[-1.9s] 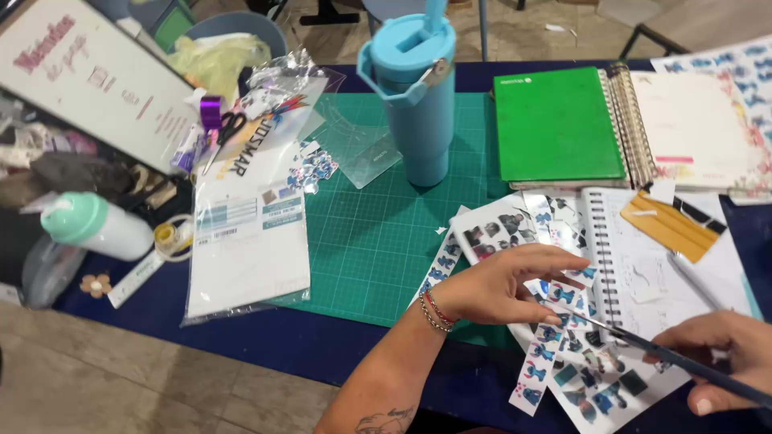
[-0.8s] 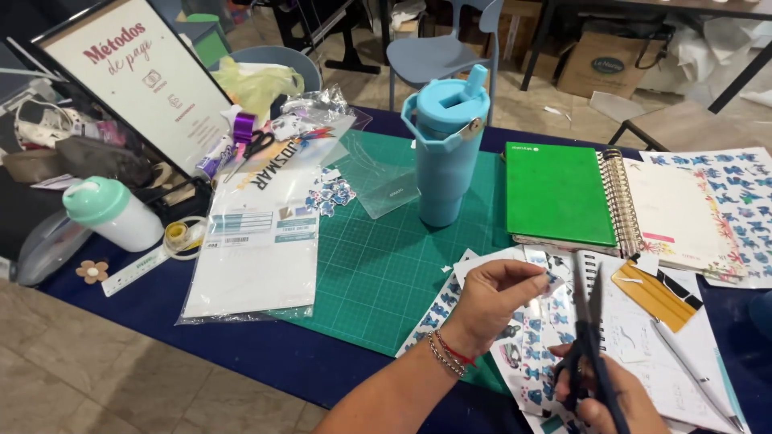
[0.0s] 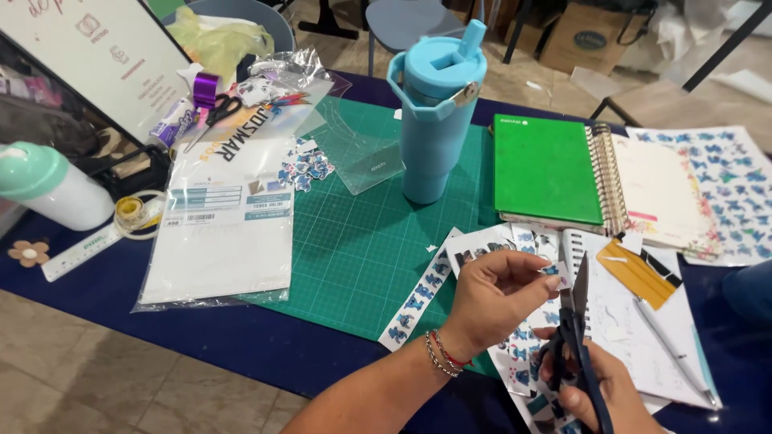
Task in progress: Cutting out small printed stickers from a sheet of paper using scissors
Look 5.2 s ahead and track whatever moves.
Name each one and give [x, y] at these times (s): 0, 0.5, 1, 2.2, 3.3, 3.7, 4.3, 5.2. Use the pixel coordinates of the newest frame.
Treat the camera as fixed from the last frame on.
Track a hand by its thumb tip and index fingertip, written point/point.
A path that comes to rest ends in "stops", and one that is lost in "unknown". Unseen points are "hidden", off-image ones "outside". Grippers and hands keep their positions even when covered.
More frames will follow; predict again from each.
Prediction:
small blue character sticker: [555, 274] [555, 275] [555, 276] [551, 281] [557, 277] [560, 271] [566, 283] [565, 288]
left hand: [556, 281]/[548, 269] [559, 282]/[546, 274] [561, 286]/[545, 276] [559, 299]/[550, 270] [552, 289]/[555, 264] [554, 283]/[560, 259] [553, 292]/[566, 271] [564, 298]/[568, 282]
right hand: [566, 390]/[537, 335] [564, 389]/[543, 340] [559, 383]/[536, 336] [570, 398]/[539, 363] [561, 395]/[546, 364] [577, 394]/[551, 362] [571, 398]/[544, 357] [580, 404]/[545, 358]

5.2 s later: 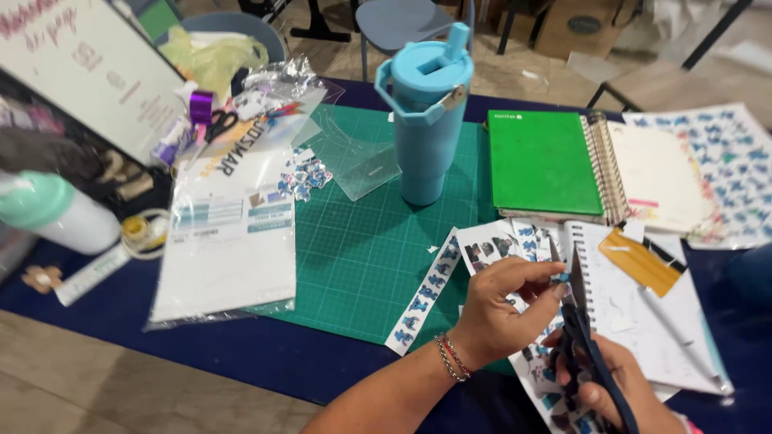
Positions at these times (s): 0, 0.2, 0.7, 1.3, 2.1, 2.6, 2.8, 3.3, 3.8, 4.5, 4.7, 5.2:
left hand: [561, 287]/[563, 271] [560, 283]/[565, 268] [561, 285]/[557, 275] [564, 281]/[556, 274] [542, 270]/[544, 259] [549, 272]/[547, 269] [557, 281]/[557, 275] [566, 290]/[556, 276] [559, 281]/[554, 268] [543, 271]/[544, 266] [545, 267]/[545, 263] [541, 263]/[538, 257]
right hand: [585, 389]/[549, 346] [591, 382]/[553, 345] [582, 383]/[552, 340] [578, 375]/[551, 336] [570, 381]/[546, 345] [576, 377]/[542, 337] [581, 381]/[543, 338] [574, 372]/[549, 333] [580, 377]/[549, 338] [573, 381]/[543, 345] [579, 375]/[551, 341] [573, 375]/[551, 345]

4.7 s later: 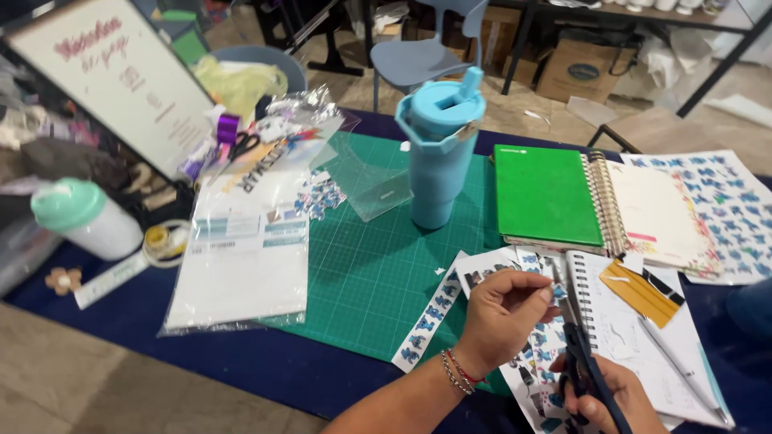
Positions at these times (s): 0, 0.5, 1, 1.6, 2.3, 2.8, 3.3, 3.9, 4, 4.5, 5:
small blue character sticker: [558, 291] [555, 291] [556, 290] [564, 307] [573, 305] [565, 296] [561, 296] [558, 292] [558, 291] [561, 291] [565, 303]
left hand: [550, 292]/[550, 288] [546, 288]/[543, 282] [548, 285]/[542, 279] [557, 304]/[548, 299] [563, 308]/[553, 301] [570, 309]/[558, 290] [556, 301]/[546, 283] [550, 293]/[550, 282] [549, 292]/[549, 279] [557, 288]/[556, 276] [562, 298]/[557, 292]
right hand: [582, 401]/[555, 368] [576, 401]/[555, 373] [586, 406]/[560, 377] [589, 415]/[554, 379] [586, 410]/[555, 374] [585, 402]/[559, 368] [582, 411]/[557, 381] [581, 412]/[557, 381] [582, 411]/[556, 381] [604, 408]/[559, 369] [592, 426]/[547, 375]

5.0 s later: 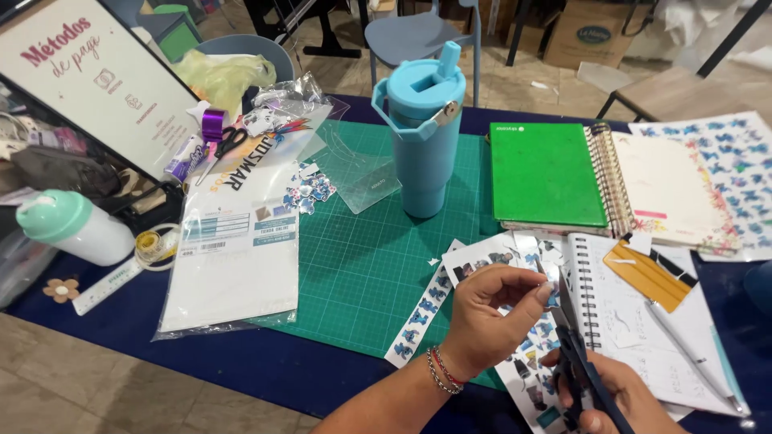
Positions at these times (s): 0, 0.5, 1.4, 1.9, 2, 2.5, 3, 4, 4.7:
dark blue handled scissors: [569, 346] [573, 343] [576, 339] [585, 337] [583, 336] [571, 343] [575, 339] [581, 338] [581, 337]
left hand: [548, 290]/[543, 283] [547, 287]/[545, 277] [554, 294]/[544, 285] [556, 289]/[545, 286] [554, 288]/[544, 284] [550, 292]/[546, 281] [553, 291]/[548, 288] [556, 295]/[551, 290] [562, 302]/[552, 287]
right hand: [586, 419]/[543, 365] [582, 405]/[545, 363] [581, 404]/[551, 362] [582, 392]/[557, 355] [579, 394]/[559, 359] [579, 410]/[541, 355] [578, 405]/[545, 347] [585, 402]/[552, 351] [582, 398]/[552, 352]

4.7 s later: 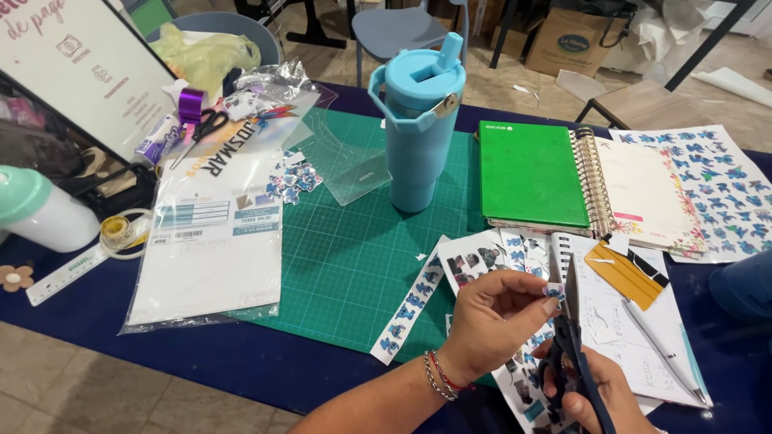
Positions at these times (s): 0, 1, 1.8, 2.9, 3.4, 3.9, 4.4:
small blue character sticker: [554, 292] [545, 282] [552, 291] [535, 283] [540, 287] [549, 290] [558, 299]
left hand: [555, 304]/[546, 289] [546, 297]/[536, 275] [549, 299]/[551, 285] [533, 284]/[533, 275] [540, 292]/[541, 278] [544, 295]/[542, 282] [548, 301]/[544, 295]
right hand: [569, 397]/[538, 352] [560, 392]/[538, 356] [571, 400]/[541, 356] [565, 406]/[537, 368] [566, 406]/[534, 366] [568, 400]/[538, 365] [572, 406]/[538, 360]

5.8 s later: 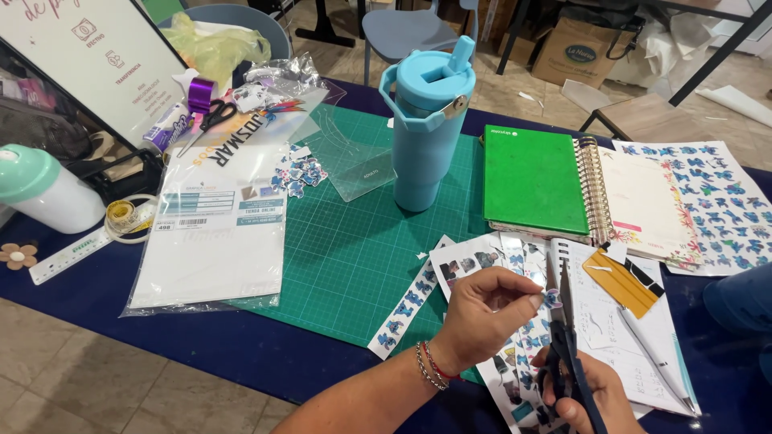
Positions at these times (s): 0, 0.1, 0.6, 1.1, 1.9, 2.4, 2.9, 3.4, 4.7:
dark blue handled scissors: [563, 341] [564, 341] hidden hidden [625, 309] [610, 375] [614, 382] [603, 378] [597, 386]
small blue character sticker: [551, 298] [550, 298] [336, 173] [313, 168] hidden hidden hidden hidden hidden
strip of blue character stickers: [522, 336] [522, 336] [522, 336] [522, 336] [572, 338] [606, 359] [583, 359] [580, 368] [570, 365]
left hand: [539, 299]/[538, 293] [539, 298]/[537, 292] [335, 176]/[334, 171] [315, 162]/[320, 158] [533, 321]/[526, 296] [548, 320]/[558, 295] [550, 347]/[573, 315] [556, 353]/[577, 319] [553, 369]/[569, 330]
right hand: [561, 401]/[536, 363] [560, 400]/[536, 366] [558, 305]/[547, 286] [575, 345]/[573, 336] [597, 338]/[594, 317] [615, 409]/[586, 351] [642, 425]/[586, 388] [641, 423]/[576, 384] outside/[588, 407]

